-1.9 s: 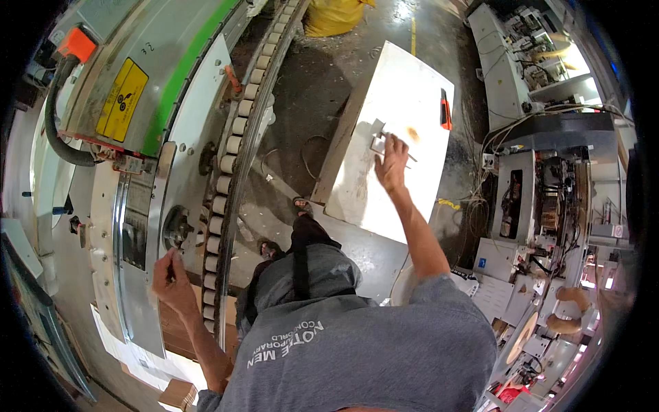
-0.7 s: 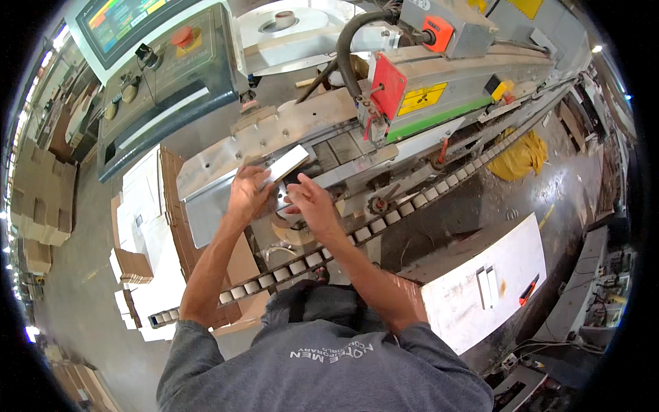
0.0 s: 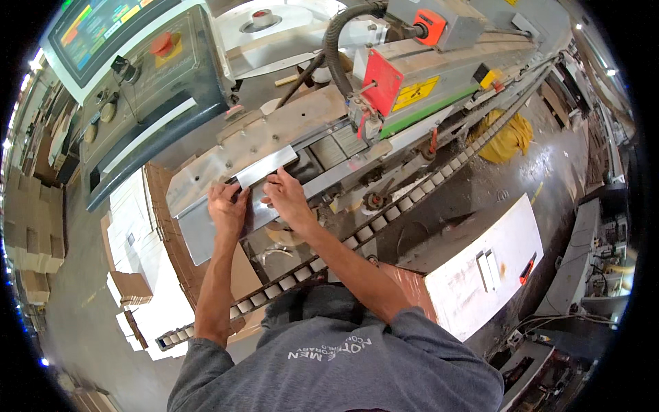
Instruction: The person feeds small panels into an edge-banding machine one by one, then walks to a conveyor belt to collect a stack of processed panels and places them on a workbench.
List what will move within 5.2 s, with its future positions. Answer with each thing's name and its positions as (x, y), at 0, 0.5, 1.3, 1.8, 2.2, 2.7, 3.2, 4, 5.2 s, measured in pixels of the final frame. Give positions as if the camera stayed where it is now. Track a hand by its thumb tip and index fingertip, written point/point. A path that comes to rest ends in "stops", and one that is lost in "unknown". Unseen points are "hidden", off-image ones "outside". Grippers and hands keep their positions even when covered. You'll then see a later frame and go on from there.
small white panel: (266, 167) (268, 164) (320, 135) (339, 124) hidden hidden hidden hidden hidden
small white panel: (485, 272) (485, 272) (485, 272) (485, 272) (485, 272) (478, 255) (365, 196) (265, 165) (314, 138)
left hand: (245, 191)/(237, 187) (248, 187)/(241, 186) (309, 152)/(305, 151) (331, 139)/(327, 130) (311, 204)/(312, 198) (372, 228)/(374, 221) (344, 226)/(340, 198) (241, 187)/(232, 177) (292, 161)/(284, 161)
right hand: (266, 184)/(272, 172) (267, 180)/(273, 178) (325, 150)/(331, 141) (351, 174)/(356, 151) (452, 241)/(464, 228) (473, 263)/(478, 255) (388, 194)/(383, 174) (261, 180)/(268, 175) (312, 151)/(318, 151)

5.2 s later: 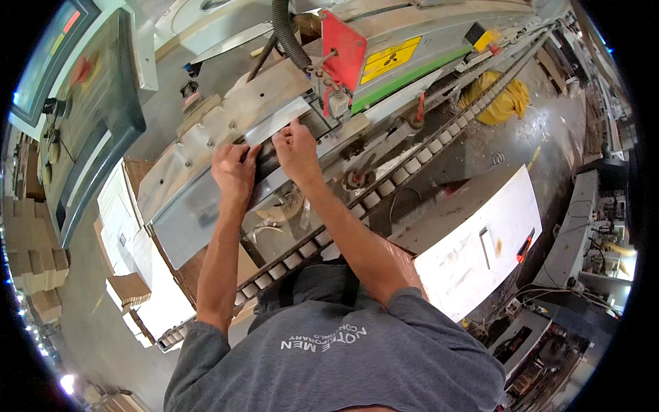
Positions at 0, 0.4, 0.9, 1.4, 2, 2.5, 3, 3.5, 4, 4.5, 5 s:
small white panel: (276, 122) (301, 104) hidden hidden hidden hidden hidden hidden hidden hidden hidden
small white panel: (488, 247) (488, 247) (488, 247) (454, 236) (243, 161) (235, 154) (237, 151) (241, 148) (274, 123) (300, 107) hidden
left hand: (256, 148)/(248, 150) (299, 118)/(290, 121) (201, 189)/(198, 186) (362, 236)/(364, 216) (236, 187)/(229, 174) (220, 181)/(211, 176) (221, 178)/(213, 176) (223, 174)/(218, 174) (252, 152)/(247, 152) (292, 125)/(288, 127) (260, 142)/(258, 137)
right hand: (277, 134)/(285, 133) (287, 199)/(288, 169) (445, 235)/(458, 220) (455, 236)/(455, 228) (248, 192)/(253, 169) (234, 176)/(238, 168) (236, 172)/(241, 165) (238, 169)/(244, 164) (268, 147)/(272, 145) (294, 150)/(303, 121) (326, 205)/(327, 180)

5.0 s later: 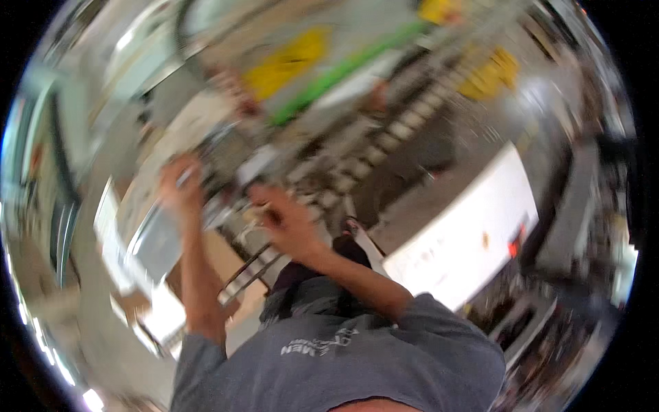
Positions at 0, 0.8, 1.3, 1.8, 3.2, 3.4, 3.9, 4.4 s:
left hand: (194, 165)/(191, 161) (384, 364)/(387, 361) (447, 390)/(448, 387) (508, 347)/(508, 343) (562, 183)/(559, 182) (578, 172)/(576, 171) (575, 157)/(574, 158) (578, 122)/(578, 123)
right hand: (261, 217)/(255, 193) (373, 349)/(381, 341) (432, 365)/(437, 359) (453, 344)/(451, 342) (560, 245)/(557, 245) (561, 236)/(559, 237) (585, 187)/(585, 188) (586, 172)/(584, 173)

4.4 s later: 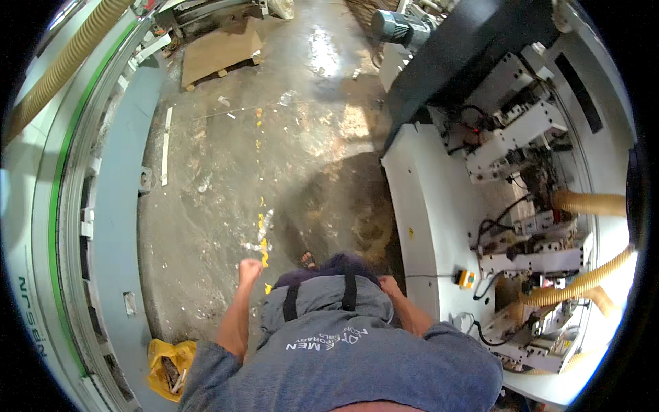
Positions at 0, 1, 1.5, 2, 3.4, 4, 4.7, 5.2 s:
left hand: (255, 266)/(256, 270) (213, 171)/(213, 176) (216, 84)/(215, 86) (221, 86)/(221, 90) (211, 62)/(212, 64) (199, 24)/(200, 27) (204, 48)/(205, 51) (207, 48)/(208, 51)
right hand: (372, 281)/(371, 282) (292, 92)/(293, 95) (296, 110)/(296, 112) (268, 20)/(269, 22) outside outside stops

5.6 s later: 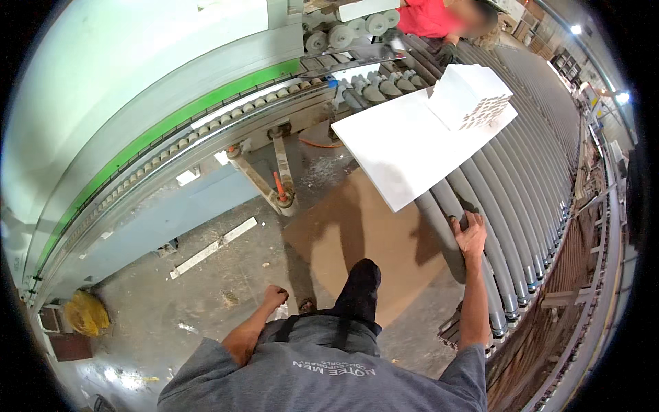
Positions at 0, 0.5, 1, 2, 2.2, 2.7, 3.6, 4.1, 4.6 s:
large white board: (424, 139) (424, 139) (424, 139) (424, 139) (424, 139) (424, 139) (419, 149) (399, 158) (395, 163)
stack of small white panels: (471, 96) (471, 96) (471, 96) (471, 96) (471, 96) (471, 96) (471, 96) (455, 103) (452, 105)
left hand: (287, 294)/(288, 295) (298, 284)/(301, 285) (304, 280)/(304, 283) (311, 272)/(311, 272) (318, 268)/(319, 269) (342, 199)/(347, 206) (364, 163)/(358, 166) (331, 181)/(326, 181) (323, 187)/(319, 186)

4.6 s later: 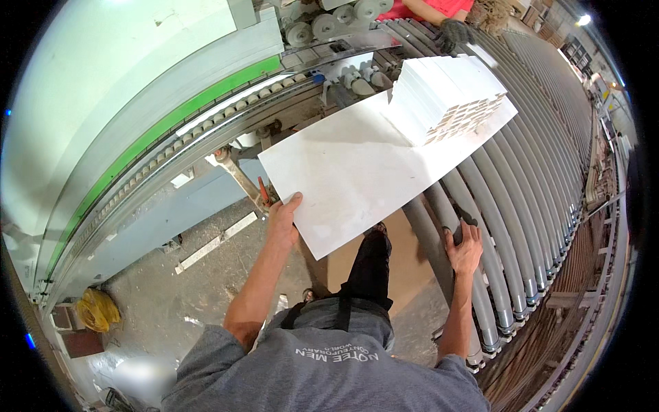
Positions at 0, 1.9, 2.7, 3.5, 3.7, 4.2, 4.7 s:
large white board: (383, 163) (385, 180) (379, 178) (362, 177) (357, 179) (334, 206) (304, 251)
stack of small white panels: (447, 98) (416, 121) (396, 135) (396, 140) (401, 145) (397, 159) (363, 181)
left hand: (301, 194)/(300, 191) (250, 227)/(245, 222) (214, 232)/(208, 239) (210, 226)/(209, 236) (212, 229)/(212, 239) (206, 254)/(209, 267) (196, 324)/(203, 330)
right hand: (449, 232)/(463, 222) (494, 103)/(499, 107) (477, 99)/(486, 105) (473, 94)/(482, 108) (474, 93)/(483, 108) (470, 98)/(482, 115) (442, 89)/(450, 105)

